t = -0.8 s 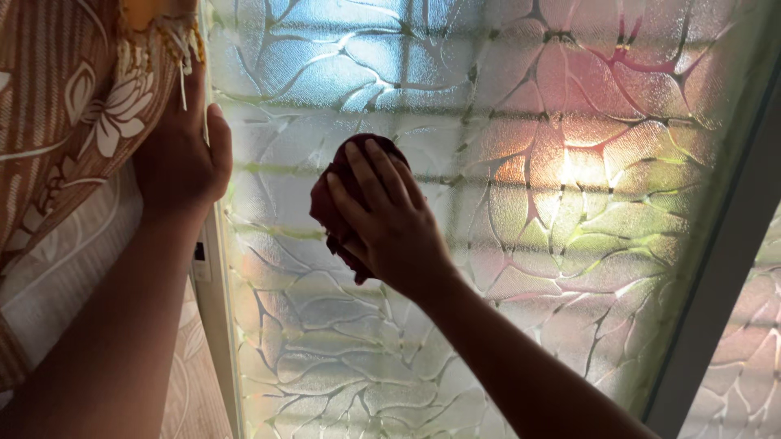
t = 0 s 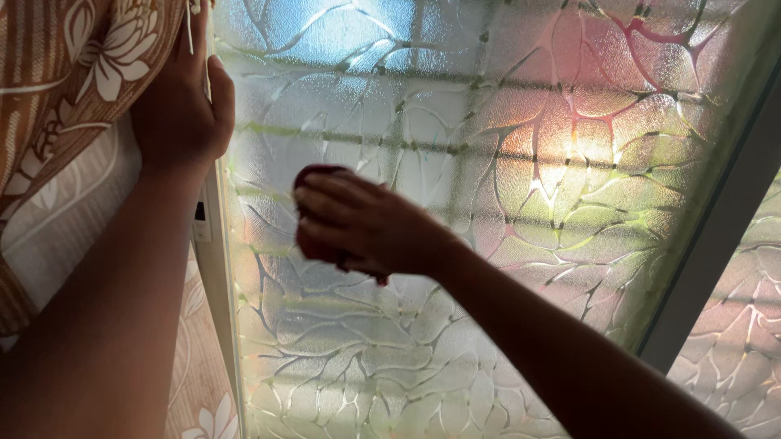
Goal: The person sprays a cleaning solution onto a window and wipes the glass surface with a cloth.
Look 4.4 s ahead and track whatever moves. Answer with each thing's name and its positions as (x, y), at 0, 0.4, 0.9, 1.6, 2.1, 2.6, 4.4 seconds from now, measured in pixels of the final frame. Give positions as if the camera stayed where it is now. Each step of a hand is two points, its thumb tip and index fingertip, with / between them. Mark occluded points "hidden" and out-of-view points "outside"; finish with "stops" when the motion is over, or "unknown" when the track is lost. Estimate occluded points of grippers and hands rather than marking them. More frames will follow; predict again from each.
dark red cloth: (336, 222) (354, 161) (434, 72) (628, 68) (381, 54) (443, 5) outside
right hand: (322, 251)/(299, 218) (334, 188)/(319, 150) (394, 108)/(399, 50) (579, 78)/(629, 19) (348, 75)/(363, 11) (418, 35)/outside outside

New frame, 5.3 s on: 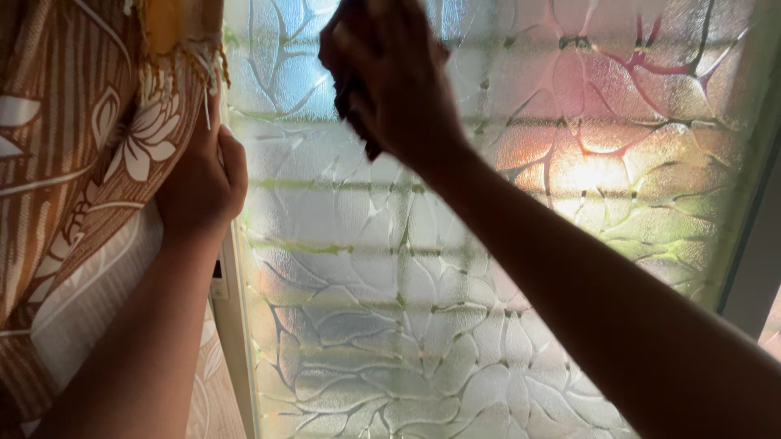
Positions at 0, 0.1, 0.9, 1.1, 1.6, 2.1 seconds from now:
dark red cloth: (372, 67) (331, 121) (538, 24) (464, 74) (303, 181) hidden
left hand: (224, 130)/(212, 68) (225, 131)/(212, 69) (227, 132)/(213, 76) (224, 127)/(212, 72) (224, 127)/(210, 85) (225, 133)/(216, 84)
right hand: (349, 93)/(338, 33) (306, 156)/(290, 112) (527, 7)/(540, 2) unknown

